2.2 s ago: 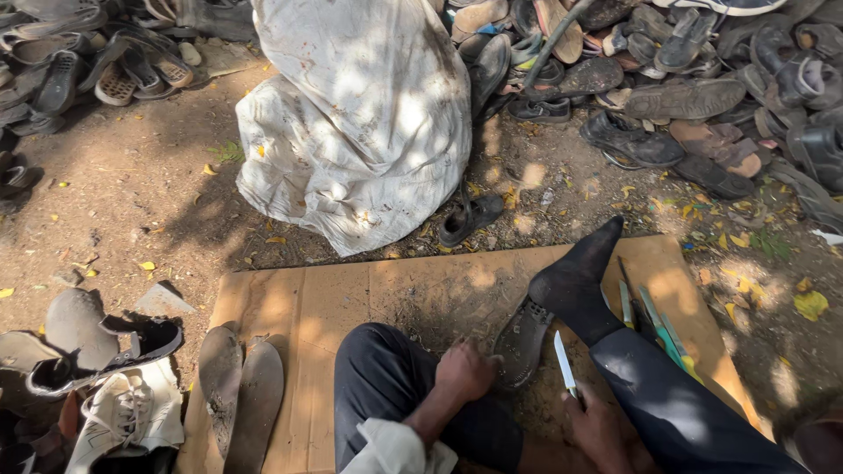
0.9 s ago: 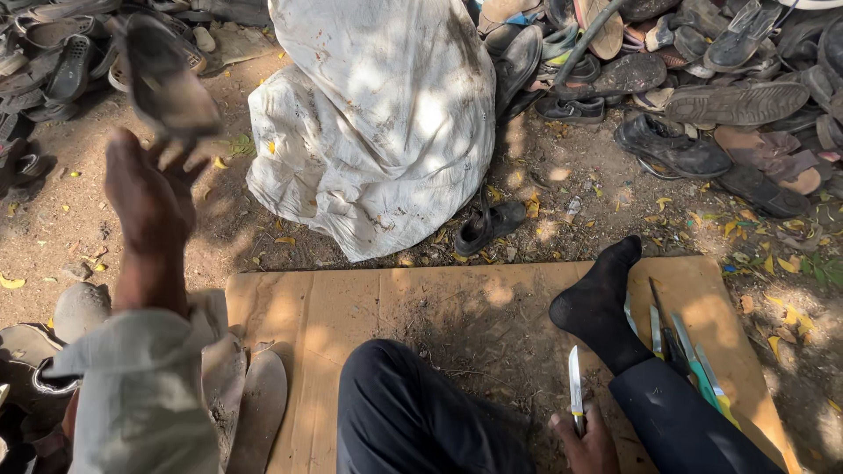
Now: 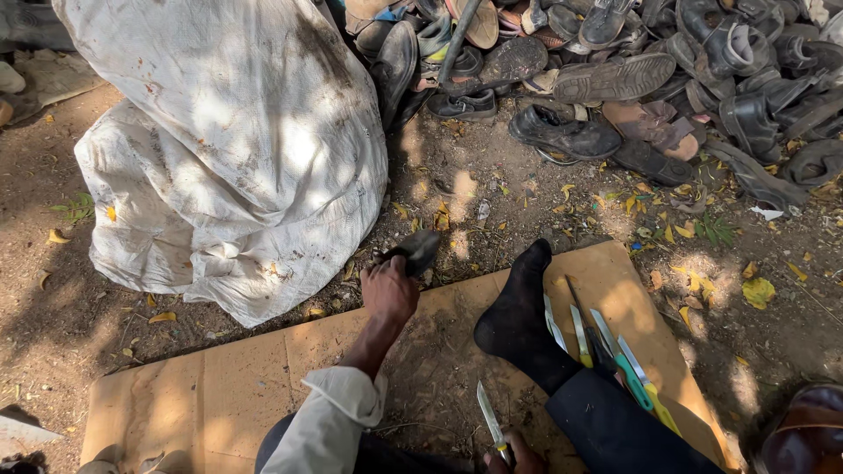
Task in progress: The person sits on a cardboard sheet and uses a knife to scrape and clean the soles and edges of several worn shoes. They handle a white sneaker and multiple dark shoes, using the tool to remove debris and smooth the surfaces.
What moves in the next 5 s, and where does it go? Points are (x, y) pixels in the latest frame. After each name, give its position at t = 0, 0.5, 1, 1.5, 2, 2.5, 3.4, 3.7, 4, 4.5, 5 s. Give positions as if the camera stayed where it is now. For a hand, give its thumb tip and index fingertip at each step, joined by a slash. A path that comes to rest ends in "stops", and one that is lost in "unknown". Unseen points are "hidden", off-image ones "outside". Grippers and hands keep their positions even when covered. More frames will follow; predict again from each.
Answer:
yellow-handled knife: (494, 427) (492, 425) (490, 425) (466, 395) (464, 413) (453, 422) (431, 418) (430, 450) (448, 454) (493, 422) (473, 397)
small worn black shoe: (410, 257) (429, 348) (440, 355) (442, 354) (443, 355) (446, 353) (447, 353) (446, 363) (452, 372) (460, 358) (461, 367)
left hand: (401, 276)/(405, 269) (428, 378)/(430, 371) (443, 385)/(441, 372) (443, 376)/(441, 373) (444, 376)/(441, 375) (440, 370)/(436, 371) (437, 359)/(432, 369) (437, 371)/(431, 374) (437, 429)/(440, 417) (486, 420)/(491, 403) (475, 406)/(477, 399)
right hand: (481, 440)/(490, 431) (501, 447)/(496, 439) (492, 452)/(498, 436) (467, 417)/(471, 397) (467, 431)/(470, 410) (452, 419)/(440, 420) (428, 427)/(421, 425) (433, 468)/(425, 470) (451, 459)/(445, 459) (495, 435)/(494, 443) (479, 425)/(483, 427)

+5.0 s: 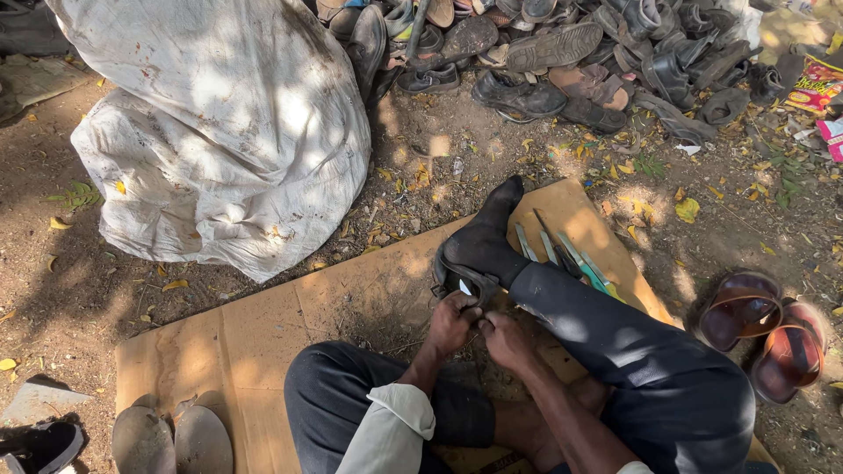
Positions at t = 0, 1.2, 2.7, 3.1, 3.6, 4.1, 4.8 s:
yellow-handled knife: (474, 305) hidden (481, 314) (476, 312) (468, 333) (478, 312) (473, 324)
small worn black shoe: (461, 284) (461, 274) (443, 300) (448, 298) (448, 295) (453, 288) (452, 280)
left hand: (477, 312)/(478, 306) (460, 278)/(460, 274) (471, 302)/(471, 293) (466, 295)/(464, 289) (458, 288)/(458, 285) (469, 288)/(461, 286) (458, 287)/(461, 284)
right hand: (482, 326)/(486, 330) (461, 330)/(461, 334) (485, 325)/(488, 334) (478, 325)/(481, 338) (470, 337)/(467, 345) (480, 318)/(479, 328) (473, 326)/(475, 339)

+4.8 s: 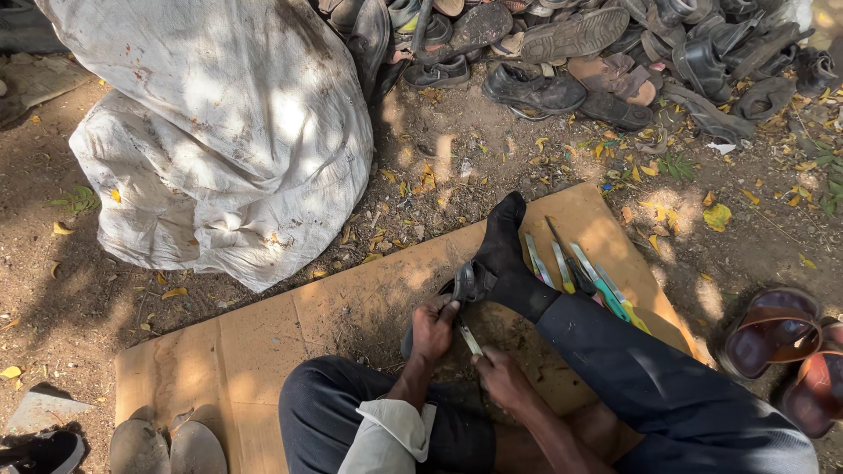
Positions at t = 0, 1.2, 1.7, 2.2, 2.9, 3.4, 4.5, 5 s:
yellow-handled knife: (472, 344) (451, 364) (457, 351) (479, 382) (458, 406) (479, 362) (469, 407) (483, 397)
small worn black shoe: (450, 298) (435, 294) (445, 295) (460, 309) (457, 322) (458, 332) (461, 340) (468, 333)
left hand: (456, 305)/(460, 302) (434, 293)/(438, 301) (451, 337)/(450, 332) (473, 337)/(469, 340) (462, 324)/(467, 338) (441, 336)/(427, 333) (426, 354)/(414, 351) (233, 467)/(207, 465)
right hand: (472, 347)/(474, 359) (457, 367)/(457, 373) (462, 362)/(456, 367) (482, 375)/(472, 386) (452, 403)/(447, 410) (478, 387)/(483, 365) (471, 411)/(461, 387) (500, 424)/(489, 394)

